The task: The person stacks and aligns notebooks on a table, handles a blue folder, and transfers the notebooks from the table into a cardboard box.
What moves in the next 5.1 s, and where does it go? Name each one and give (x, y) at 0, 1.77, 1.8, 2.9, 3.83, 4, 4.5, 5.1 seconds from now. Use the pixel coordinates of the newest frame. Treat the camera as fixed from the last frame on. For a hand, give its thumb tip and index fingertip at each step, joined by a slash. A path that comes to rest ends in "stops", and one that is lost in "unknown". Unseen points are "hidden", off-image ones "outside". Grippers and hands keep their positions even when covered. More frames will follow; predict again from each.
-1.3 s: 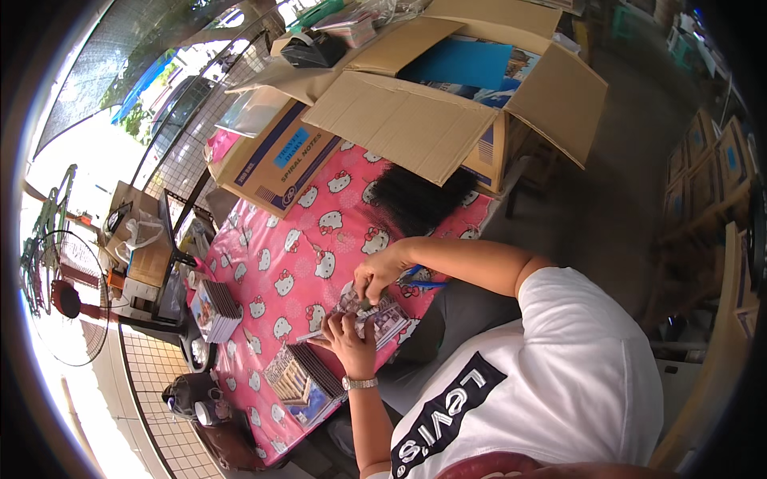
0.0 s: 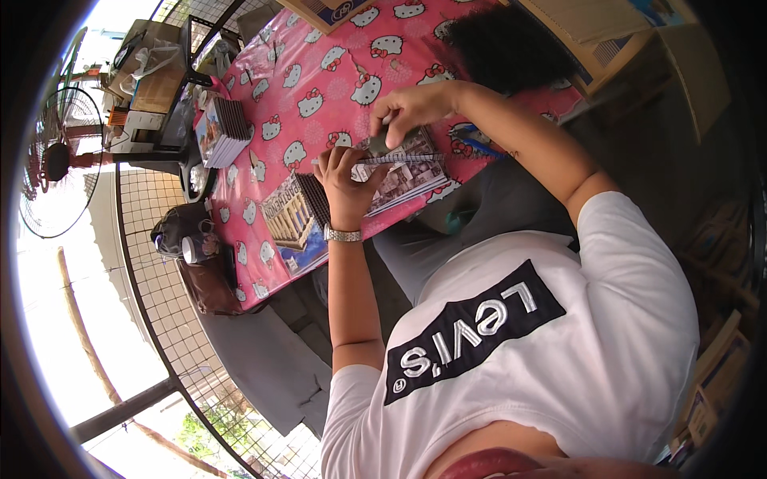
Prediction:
dark green rubber pad: (380, 143) (420, 94) (413, 93) (415, 87) stops
blue-handled pliers: (475, 139) (475, 139) (475, 139) hidden (468, 133) (462, 130) (375, 190) (375, 196)
Parthenon spiral notebook: (381, 162) (394, 141) (391, 140) (375, 156) (380, 146) (379, 141) stops
left hand: (386, 169)/(365, 154) (357, 152)/(344, 148) (354, 155)/(343, 152) (345, 167)/(333, 168) (343, 166)/(337, 164) (345, 168)/(335, 164) (342, 180)/(334, 166) (344, 183)/(342, 170)
right hand: (397, 153)/(381, 146) (398, 101)/(394, 81) (393, 103)/(387, 85) (353, 154)/(347, 150) (478, 140)/(475, 115) (468, 146)/(463, 121) (394, 205)/(372, 167) (390, 206)/(367, 174)

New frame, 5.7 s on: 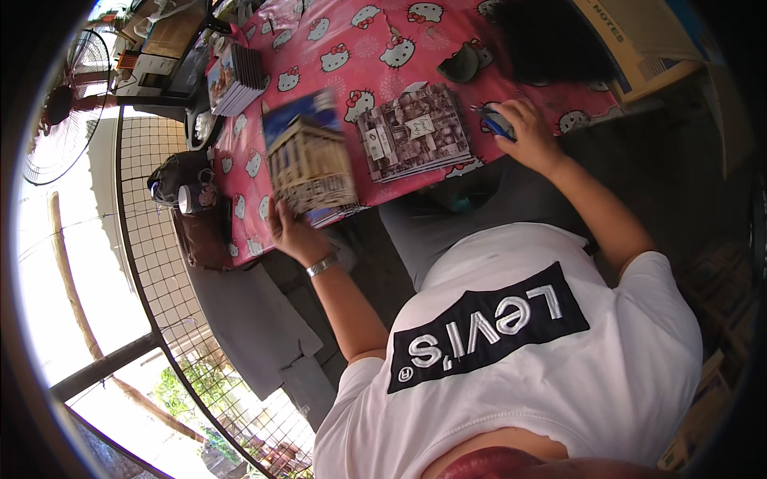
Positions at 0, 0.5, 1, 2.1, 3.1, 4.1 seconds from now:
dark green rubber pad: (459, 65) (459, 65) (459, 65) (459, 65) (445, 111) (423, 108)
Parthenon spiral notebook: (308, 156) (300, 185) (310, 180) stops
Parthenon spiral notebook: (413, 132) (413, 132) (417, 132) (465, 116) (456, 131) (432, 126)
black spiral coil: hidden hidden hidden (457, 115) hidden (435, 133)
left hand: (281, 203)/(275, 197) (284, 225)/(279, 222) (432, 170)/(437, 152) (428, 127)/(425, 108) (427, 144)/(410, 131) (416, 144)/(393, 122)
right hand: (500, 134)/(494, 104) (540, 32)/(549, 24) (525, 6)/(527, 9) (459, 126)/(445, 111) (461, 116)/(434, 115) (438, 123)/(409, 116)

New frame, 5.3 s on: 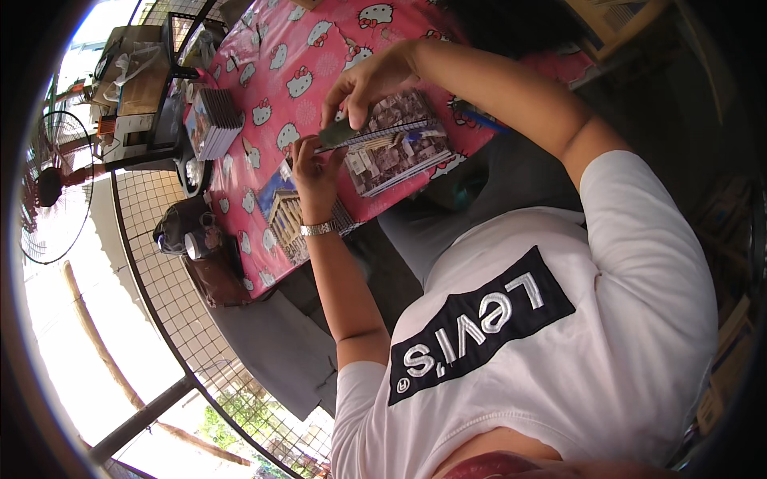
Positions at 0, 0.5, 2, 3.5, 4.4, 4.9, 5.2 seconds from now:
dark green rubber pad: (339, 133) hidden hidden (400, 63) stops
blue-handled pliers: (478, 116) (478, 116) (478, 116) (356, 175) (484, 111) stops
Parthenon spiral notebook: (378, 134) (382, 135) (391, 145) (360, 117) (294, 208) stops
black spiral coil: (386, 131) (392, 122) (401, 145) (348, 103) hidden hidden hidden
left hand: (346, 149)/(326, 140) (345, 152)/(330, 149) (363, 161)/(348, 150) (332, 164)/(326, 152) (286, 201)/(267, 192) (330, 163)/(307, 150) (421, 173)/(420, 150)
right hand: (352, 123)/(323, 132) (374, 105)/(368, 82) (358, 149)/(356, 145) (368, 180)/(350, 152) outside outside outside

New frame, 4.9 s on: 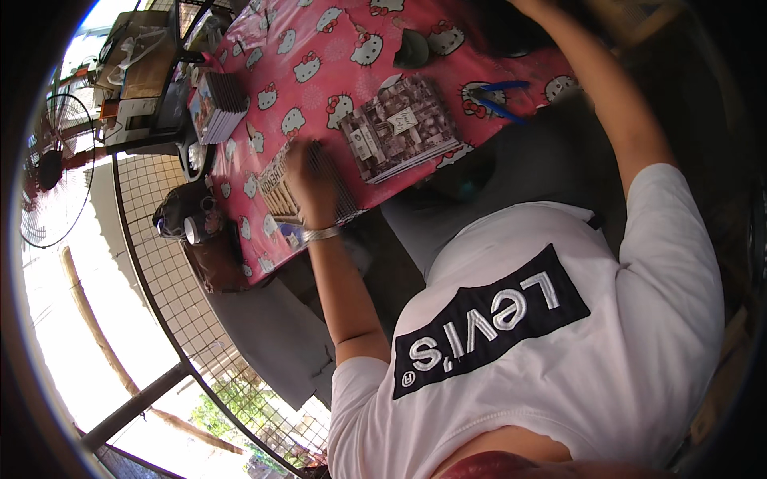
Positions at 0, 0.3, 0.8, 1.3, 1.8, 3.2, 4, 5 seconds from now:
dark green rubber pad: (411, 49) (411, 49) (411, 49) (411, 49) (411, 49) (410, 117) (394, 104) (352, 117)
black spiral coil: hidden hidden hidden (424, 105) (426, 106) hidden (421, 125) (397, 125)
left hand: (332, 152)/(310, 138) (424, 164)/(424, 141) (392, 127)/(387, 109) (399, 122)/(391, 110) (412, 121)/(403, 103) (413, 138)/(389, 120) (394, 138)/(369, 121) (355, 140)/(338, 131)
right hand: outside outside (430, 75)/(412, 71) (435, 108)/(417, 107) (424, 104)/(411, 92) (429, 118)/(397, 111) (407, 103)/(365, 109) (366, 121)/(341, 121)

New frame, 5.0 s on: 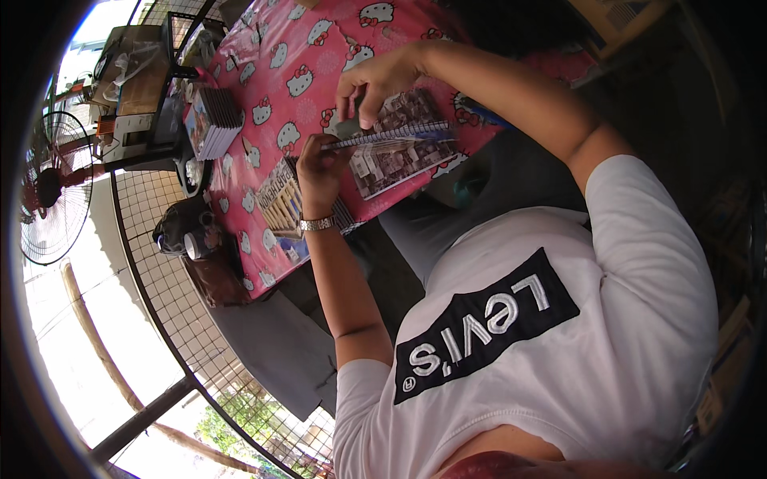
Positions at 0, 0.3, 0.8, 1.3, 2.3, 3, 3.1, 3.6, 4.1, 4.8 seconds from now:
dark green rubber pad: (349, 127) (341, 127) (411, 64) stops
blue-handled pliers: (488, 115) (488, 115) (473, 108) (381, 177) (475, 107) (485, 112) stops
Parthenon spiral notebook: (387, 140) (387, 135) (374, 128) (382, 116) (277, 209) (290, 215) stops
Parthenon spiral notebook: (405, 159) (405, 159) (405, 159) (405, 159) (405, 159) (405, 159) (405, 159) (397, 138) (408, 129) (412, 131)
black spiral coil: (394, 133) (394, 133) (353, 107) (365, 104) hidden hidden hidden hidden hidden hidden
left hand: (352, 148)/(336, 139) (355, 147)/(338, 137) (333, 162)/(331, 156) (344, 166)/(336, 158) (262, 258)/(259, 253) (290, 254)/(280, 251) (288, 250)/(280, 249) (421, 172)/(424, 152) (390, 127)/(386, 112) (406, 127)/(400, 114)
right hand: (363, 129)/(338, 130) (359, 129)/(339, 131) (468, 103)/(460, 80) (390, 185)/(367, 156) (476, 112)/(470, 97) (499, 1)/outside outside outside (426, 102)/(408, 95) (427, 113)/(418, 111)

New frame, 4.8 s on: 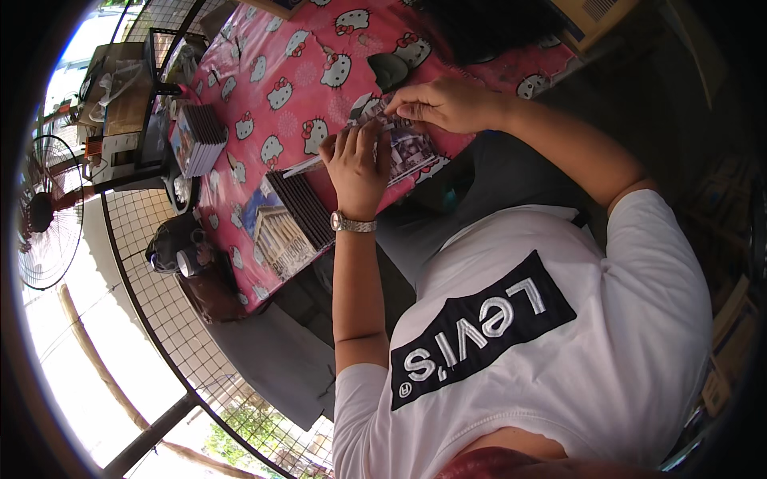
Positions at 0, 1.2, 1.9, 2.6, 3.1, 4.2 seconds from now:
dark green rubber pad: (387, 71) (393, 123) (396, 124) (370, 136) (345, 148) (370, 75)
black spiral coil: (393, 116) (407, 138) (407, 140) (398, 148) (384, 155) (381, 124)
left hand: (384, 136)/(377, 123) (393, 148)/(371, 138) (389, 150)/(366, 136) (371, 161)/(349, 147) (361, 165)/(339, 153) (337, 154)/(324, 146)
right hand: (404, 121)/(394, 119) (418, 128)/(391, 120) (416, 123)/(371, 130) (395, 143)/(361, 139) (370, 148)/(341, 145) (378, 88)/(357, 65)

